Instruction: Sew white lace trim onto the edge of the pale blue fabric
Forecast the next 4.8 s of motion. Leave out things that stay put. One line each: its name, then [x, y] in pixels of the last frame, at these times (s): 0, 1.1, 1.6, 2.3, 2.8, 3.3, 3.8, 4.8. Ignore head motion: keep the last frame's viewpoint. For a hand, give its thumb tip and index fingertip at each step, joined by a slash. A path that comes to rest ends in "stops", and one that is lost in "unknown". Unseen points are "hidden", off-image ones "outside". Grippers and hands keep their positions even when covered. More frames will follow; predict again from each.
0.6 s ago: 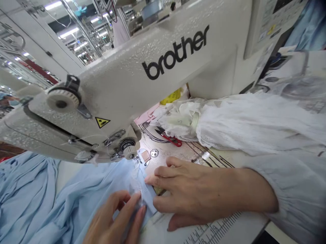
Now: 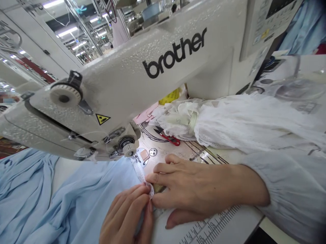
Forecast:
pale blue fabric: [92, 198] [96, 196] [97, 194] [99, 184] [89, 188] [86, 189] [87, 189] [83, 187]
white lace trim strip: [143, 180] [147, 184] [146, 182] [148, 182] [147, 187] [144, 181] [143, 176] [140, 170]
left hand: [144, 202]/[151, 198] [145, 207]/[154, 206] [140, 208]/[155, 204] [139, 180]/[143, 175] [137, 187]/[142, 173] [134, 181]/[138, 166] [137, 187]/[141, 173] [133, 178]/[139, 170]
right hand: [168, 229]/[160, 203] [169, 209]/[172, 202] [168, 211]/[172, 200] [171, 207]/[174, 205] [169, 209]/[174, 207] [162, 205]/[165, 200] [161, 215]/[163, 196] [153, 203]/[155, 182]

